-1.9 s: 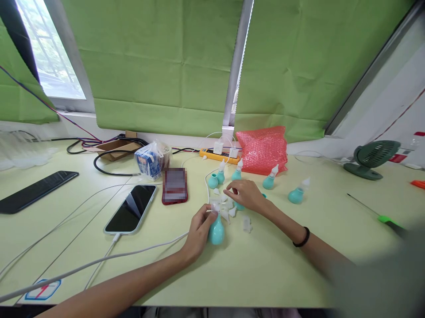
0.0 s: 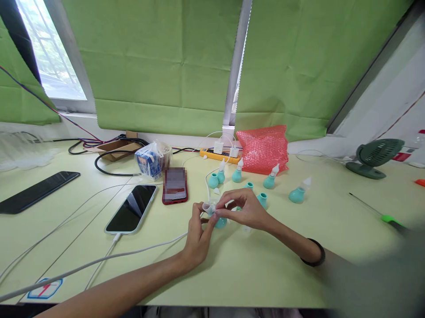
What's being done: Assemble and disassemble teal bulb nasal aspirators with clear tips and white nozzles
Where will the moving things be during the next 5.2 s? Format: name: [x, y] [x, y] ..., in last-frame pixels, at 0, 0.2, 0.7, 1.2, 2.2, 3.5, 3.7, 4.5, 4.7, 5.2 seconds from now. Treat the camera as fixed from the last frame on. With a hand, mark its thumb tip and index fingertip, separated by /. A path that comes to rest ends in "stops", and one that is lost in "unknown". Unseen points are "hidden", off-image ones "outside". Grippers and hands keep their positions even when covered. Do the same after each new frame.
teal aspirator bulb: [220, 221] [219, 221] [220, 225] [220, 228] [215, 225] [216, 230] [219, 240] [213, 216] [213, 213] [236, 184]
clear plastic tip collar: [209, 208] [209, 208] [212, 210] [211, 207] [206, 205] [224, 222] [233, 197] hidden hidden hidden
left hand: [214, 212]/[211, 212] [214, 212]/[210, 213] [217, 215]/[214, 216] [216, 211]/[209, 217] [213, 206]/[207, 211] [225, 230]/[218, 239] [230, 238]/[225, 246] [217, 210]/[217, 209] [221, 214]/[211, 207] [223, 223]/[221, 209]
right hand: [216, 212]/[214, 211] [218, 208]/[212, 207] [224, 209]/[220, 213] [221, 209]/[219, 211] [228, 197]/[226, 201] [217, 214]/[229, 220] [226, 191]/[237, 200] [221, 198]/[223, 197] [222, 210]/[213, 200] [241, 182]/[240, 180]

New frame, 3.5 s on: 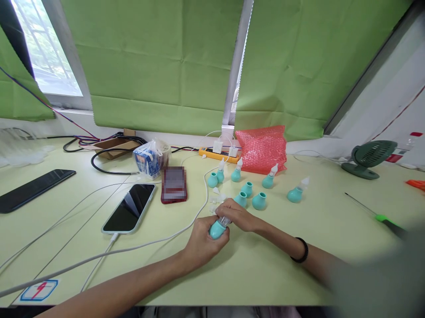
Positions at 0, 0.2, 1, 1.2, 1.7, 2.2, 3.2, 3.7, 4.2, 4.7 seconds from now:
teal aspirator bulb: [216, 230] [219, 239] [213, 215] [213, 213] [237, 184] [259, 183] stops
teal aspirator bulb: [268, 181] [268, 181] [268, 181] [268, 181] hidden hidden [216, 236] [214, 232] [213, 228] [215, 235]
white pointed nozzle: [275, 167] [275, 167] [275, 167] [275, 167] hidden hidden [227, 212] [222, 196] hidden hidden
clear plastic tip collar: [224, 221] [234, 196] hidden hidden hidden hidden hidden hidden hidden hidden
clear plastic tip collar: [272, 172] [272, 172] [272, 172] [272, 172] hidden hidden [222, 225] [214, 214] [210, 208] [215, 209]
left hand: [225, 229]/[218, 238] [230, 238]/[225, 246] [217, 209]/[217, 208] [221, 213]/[212, 206] [223, 222]/[221, 209] [222, 231]/[219, 202] [230, 231]/[232, 231] [222, 215]/[224, 222] [213, 209]/[219, 212] [221, 215]/[218, 216]
right hand: [217, 213]/[230, 219] [226, 190]/[237, 199] [221, 197]/[223, 196] [222, 210]/[213, 200] [242, 182]/[240, 179] [259, 179]/[261, 177] [223, 223]/[221, 216] [219, 195]/[221, 199] [221, 198]/[218, 198] [224, 213]/[220, 212]

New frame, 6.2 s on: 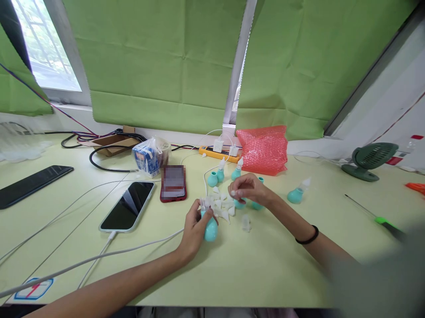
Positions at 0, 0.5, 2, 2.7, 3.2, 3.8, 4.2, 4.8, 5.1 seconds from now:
teal aspirator bulb: [211, 230] [209, 217] [221, 219] [234, 205] [272, 195] stops
teal aspirator bulb: [295, 196] [295, 196] [295, 196] [295, 196] [295, 196] [296, 195] [267, 199] [218, 228] [212, 221]
white pointed nozzle: [307, 182] [307, 182] [307, 182] [307, 182] [306, 181] [305, 181] [289, 182] [228, 190] hidden
clear plastic tip collar: [206, 205] [212, 204] [229, 186] hidden hidden hidden hidden hidden hidden
clear plastic tip collar: [302, 187] [302, 187] [302, 187] [302, 187] [302, 187] [302, 186] [278, 190] [222, 218] [210, 200]
left hand: [214, 209]/[213, 212] [220, 211]/[218, 217] [225, 217]/[226, 210] [227, 223]/[219, 204] [223, 231]/[232, 224] [223, 232]/[232, 227] [228, 235]/[225, 209] [228, 225]/[225, 227] [209, 203]/[216, 211]
right hand: [234, 195]/[234, 197] [223, 195]/[222, 195] [223, 191]/[226, 187] [234, 203]/[236, 203] [275, 194]/[272, 189] [307, 187]/[298, 180] [285, 192]/[282, 189] [222, 186]/[224, 198] [222, 197]/[217, 194]

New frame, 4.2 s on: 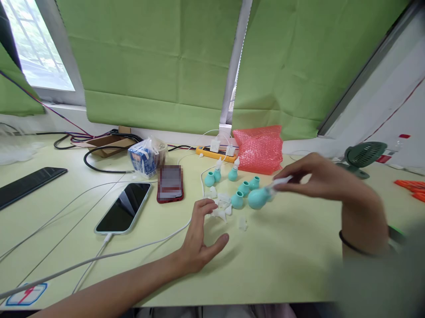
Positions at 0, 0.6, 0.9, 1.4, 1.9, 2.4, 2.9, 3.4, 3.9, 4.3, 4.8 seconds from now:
teal aspirator bulb: [258, 199] [213, 228] [206, 222] [214, 226] [211, 228] [209, 230] [209, 230] [202, 218] [205, 218] [210, 226] [202, 211]
white pointed nozzle: [282, 181] [224, 190] hidden hidden hidden hidden hidden hidden hidden hidden hidden
clear plastic tip collar: [272, 189] [218, 217] [206, 200] [210, 204] [210, 205] [208, 206] [206, 206] [201, 202] [211, 209] [221, 213] hidden
left hand: [224, 234]/[221, 209] [224, 225]/[221, 226] [205, 203]/[212, 210] [217, 209]/[210, 210] [216, 211]/[208, 212] [215, 214]/[203, 215] [212, 209]/[201, 214] [205, 203]/[207, 203] [217, 214]/[216, 218] [226, 230]/[223, 231] [208, 205]/[211, 198]
right hand: [278, 191]/[275, 189] [218, 186]/[220, 198] [218, 197]/[213, 194] [216, 207]/[213, 204] [216, 206]/[213, 205] [217, 206]/[213, 210] [215, 206]/[213, 209] [222, 197]/[219, 200] [211, 202]/[218, 209] [215, 199]/[227, 207] [214, 189]/[221, 192]

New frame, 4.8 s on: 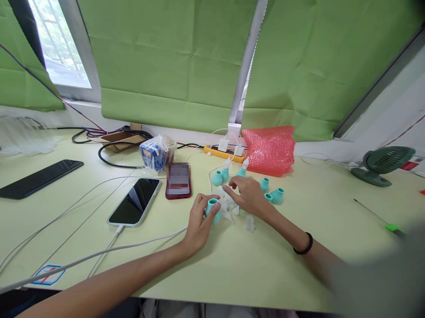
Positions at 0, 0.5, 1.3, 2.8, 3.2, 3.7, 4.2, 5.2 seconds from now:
teal aspirator bulb: [213, 209] [225, 190] hidden [234, 185] stops
teal aspirator bulb: [224, 175] [224, 175] hidden [226, 166] [218, 219] [210, 217] [214, 219] [210, 219]
white pointed nozzle: [228, 163] [228, 163] [228, 163] [231, 155] [220, 196] hidden hidden hidden
clear plastic tip collar: [226, 167] [226, 167] [226, 167] [229, 159] [222, 208] [207, 200] [214, 200] [207, 202]
left hand: [218, 204]/[221, 197] [221, 211]/[215, 188] [219, 217]/[224, 197] [227, 226]/[227, 219] [226, 214]/[227, 210] [213, 203]/[217, 203] [221, 206]/[215, 207] [217, 208]/[214, 208]
right hand: [224, 188]/[231, 192] [230, 186]/[231, 189] [210, 190]/[207, 184] [226, 157]/[229, 157] [218, 196]/[222, 202] [224, 184]/[231, 194] [223, 200]/[219, 196] [215, 207]/[212, 204]

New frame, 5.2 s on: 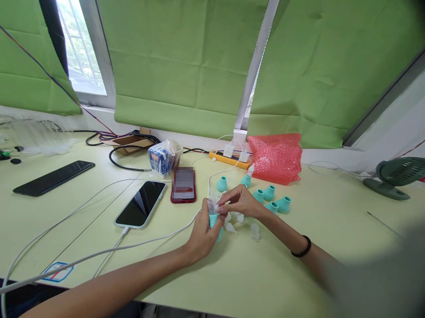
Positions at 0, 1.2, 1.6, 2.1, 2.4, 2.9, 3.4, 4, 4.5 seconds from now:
teal aspirator bulb: [215, 224] [212, 220] [212, 218] [210, 217] [212, 217] [213, 216] [211, 213] [215, 214] [221, 227]
clear plastic tip collar: [212, 207] [207, 204] [205, 205] [204, 205] [208, 207] [211, 204] [208, 201] [221, 204] [228, 214]
left hand: [222, 214]/[218, 214] [216, 211]/[212, 204] [214, 213]/[210, 207] [214, 209]/[209, 208] [216, 211]/[212, 209] [219, 208]/[213, 204] [217, 205]/[210, 204] [223, 212]/[222, 216] [226, 229]/[229, 229]
right hand: [221, 213]/[217, 209] [215, 208]/[212, 207] [215, 211]/[211, 208] [215, 209]/[211, 206] [218, 208]/[214, 211] [223, 207]/[219, 209] [233, 191]/[232, 194] [224, 198]/[225, 199] [220, 215]/[234, 218]

